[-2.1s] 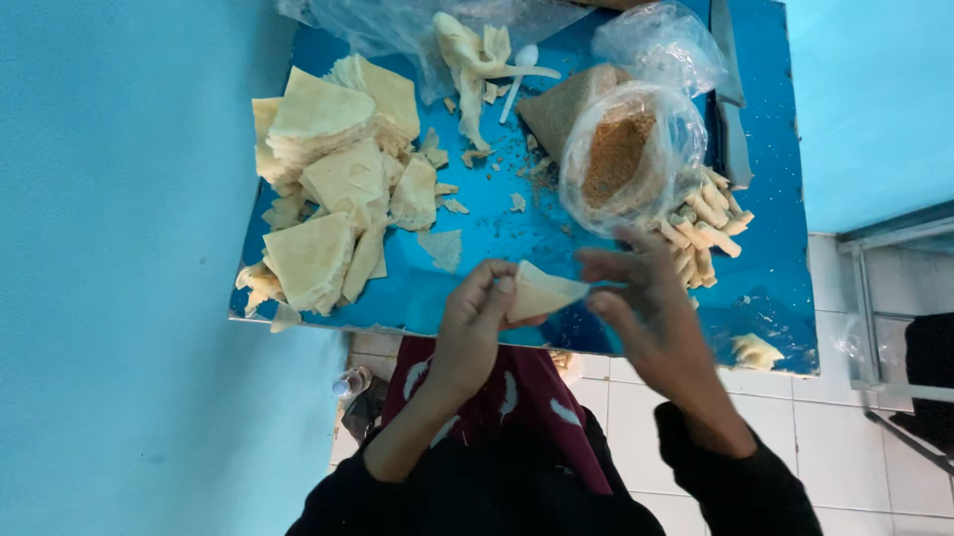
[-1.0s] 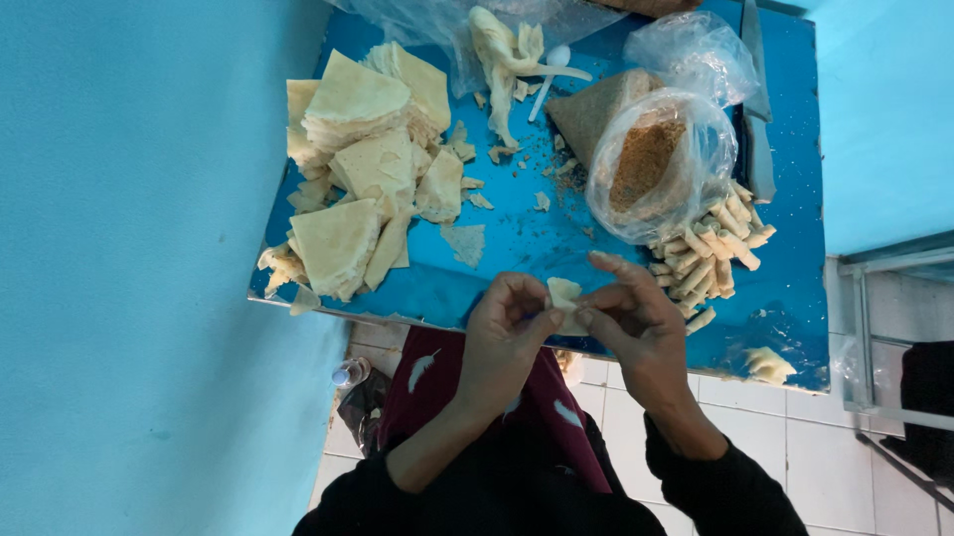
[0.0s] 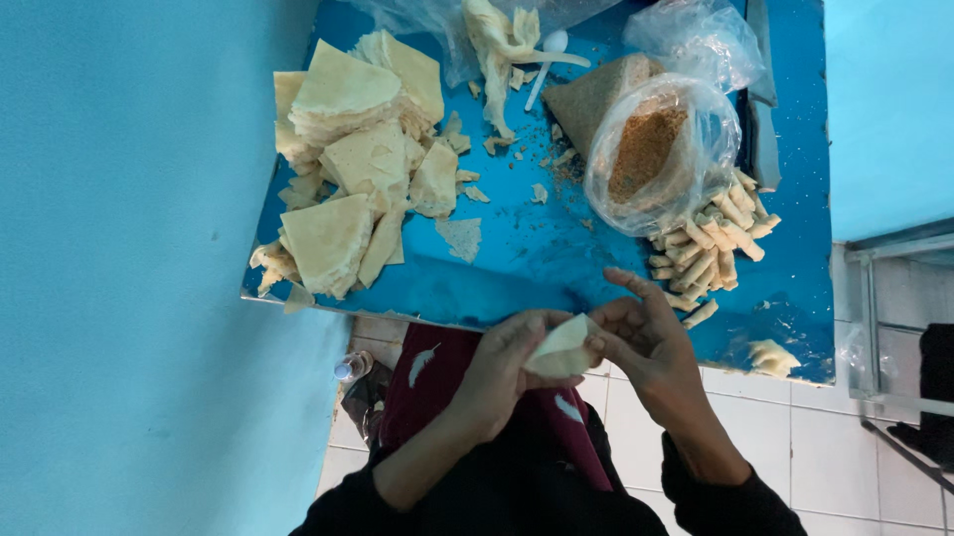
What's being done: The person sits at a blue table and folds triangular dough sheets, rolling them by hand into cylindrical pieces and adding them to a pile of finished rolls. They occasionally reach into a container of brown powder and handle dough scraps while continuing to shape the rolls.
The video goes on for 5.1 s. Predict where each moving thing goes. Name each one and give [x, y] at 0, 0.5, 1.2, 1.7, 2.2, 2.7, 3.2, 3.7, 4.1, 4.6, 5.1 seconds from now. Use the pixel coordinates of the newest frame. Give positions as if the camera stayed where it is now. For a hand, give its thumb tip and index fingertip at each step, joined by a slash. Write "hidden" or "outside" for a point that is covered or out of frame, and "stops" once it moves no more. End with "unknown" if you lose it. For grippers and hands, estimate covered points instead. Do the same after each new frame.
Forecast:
triangular dough sheet: [563, 348] [568, 323] [537, 317] [552, 314] [555, 312] [559, 311] stops
left hand: [537, 323]/[568, 325] [549, 322]/[548, 311] [501, 357]/[508, 336] [513, 351]/[522, 332] [526, 348]/[533, 329] [524, 347]/[529, 329] [530, 341]/[520, 319] [525, 332]/[513, 316] [531, 333]/[517, 317] [521, 329]/[513, 318] [534, 332]/[533, 318]
right hand: [593, 339]/[608, 273] [601, 323]/[621, 268] [796, 441]/[755, 377] [662, 355]/[611, 319] [614, 323]/[566, 284] [659, 204]/[654, 178] [619, 157]/[645, 115] [617, 154]/[648, 105] [607, 263]/[628, 225] [609, 338]/[587, 307] [606, 317]/[605, 277]

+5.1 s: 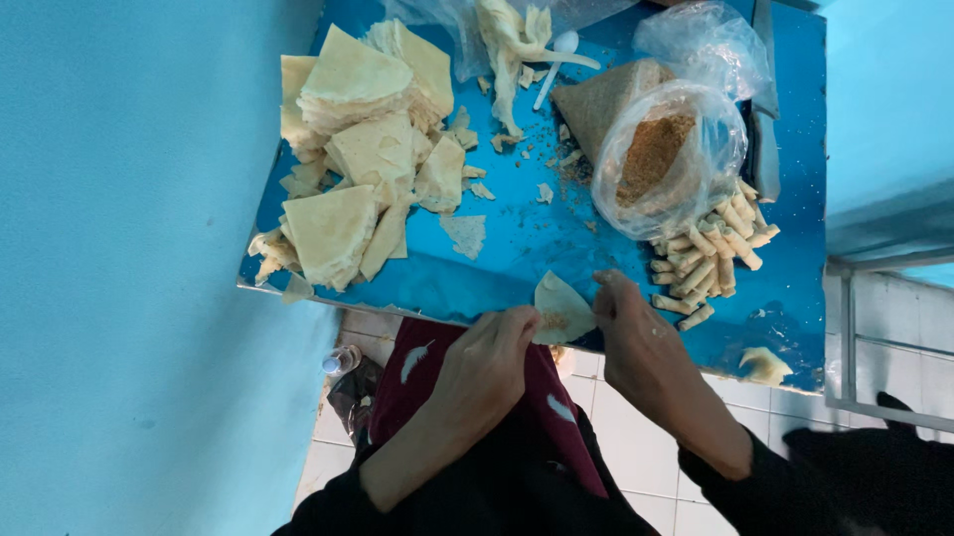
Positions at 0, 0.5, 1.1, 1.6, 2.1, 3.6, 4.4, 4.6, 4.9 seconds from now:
triangular dough sheet: [560, 310] [552, 302] [546, 295] [548, 293] [549, 300] hidden hidden hidden hidden
triangular dough sheet: [385, 238] [385, 238] [385, 238] [385, 238] [385, 238] [385, 238] [425, 216] [463, 249] [510, 252]
left hand: [531, 333]/[530, 319] [533, 350]/[544, 326] [533, 343]/[539, 319] [537, 303]/[535, 301] [531, 330]/[533, 318] [389, 230]/[344, 187] [419, 234]/[414, 228] [449, 219]/[461, 230] [510, 254]/[523, 253]
right hand: [602, 320]/[602, 281] [589, 345]/[576, 296] [573, 320]/[561, 269] [567, 307]/[568, 251] [575, 322]/[577, 278] [492, 220]/[488, 164] [472, 197]/[483, 135] [523, 224]/[545, 156] [531, 272]/[563, 203]

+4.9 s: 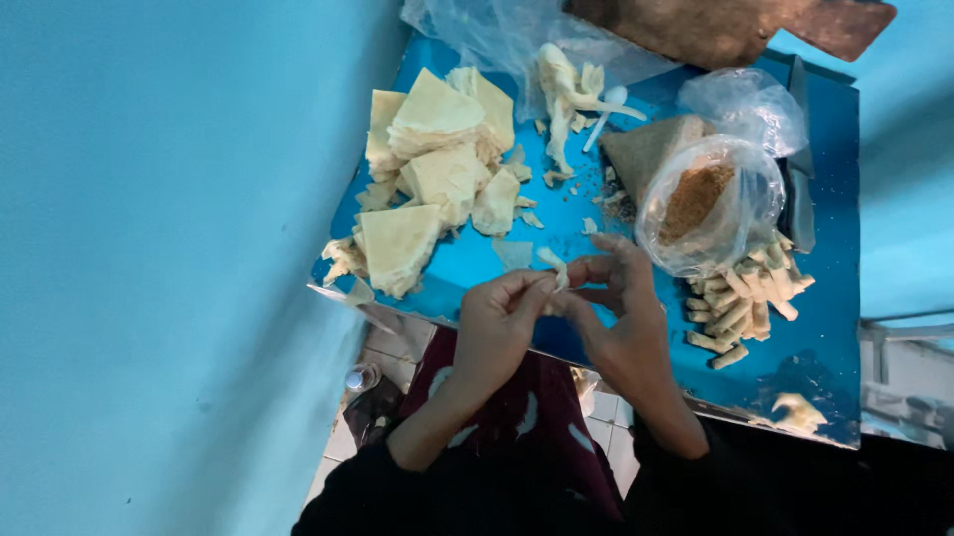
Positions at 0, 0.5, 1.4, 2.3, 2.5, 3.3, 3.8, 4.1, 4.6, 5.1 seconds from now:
triangular dough sheet: [555, 277] [560, 308] [611, 352] [592, 343] [596, 342] [595, 348] [601, 356] [573, 372] [611, 347] [591, 340]
left hand: [547, 283]/[559, 283] [507, 286]/[507, 285] [553, 377]/[573, 356] [554, 382]/[569, 362] [548, 382]/[569, 364] [575, 335]/[584, 319] [602, 351]/[594, 286] [569, 401]/[561, 328] [577, 351]/[598, 322] [552, 379]/[565, 351]
right hand: [566, 301]/[602, 238] [603, 314]/[605, 274] [683, 384]/[684, 357] [778, 450]/[746, 406] [682, 385]/[627, 336] [630, 352]/[646, 297] [597, 375]/[643, 285] [592, 376]/[629, 302] [652, 378]/[690, 321] [661, 368]/[617, 321]

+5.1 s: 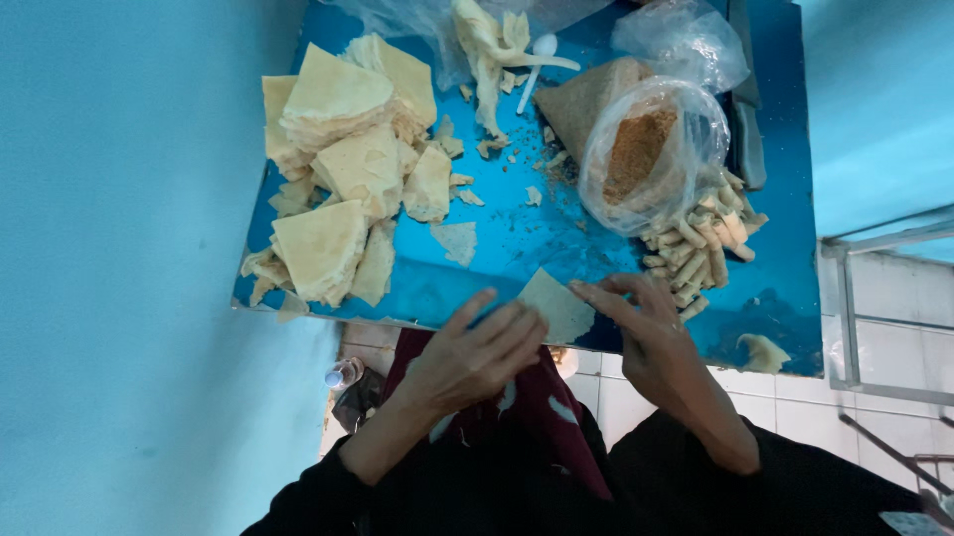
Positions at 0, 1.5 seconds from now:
left hand: [523, 352]/[533, 323] [514, 322]/[499, 307]
right hand: [630, 325]/[580, 285] [637, 161]/[672, 110]

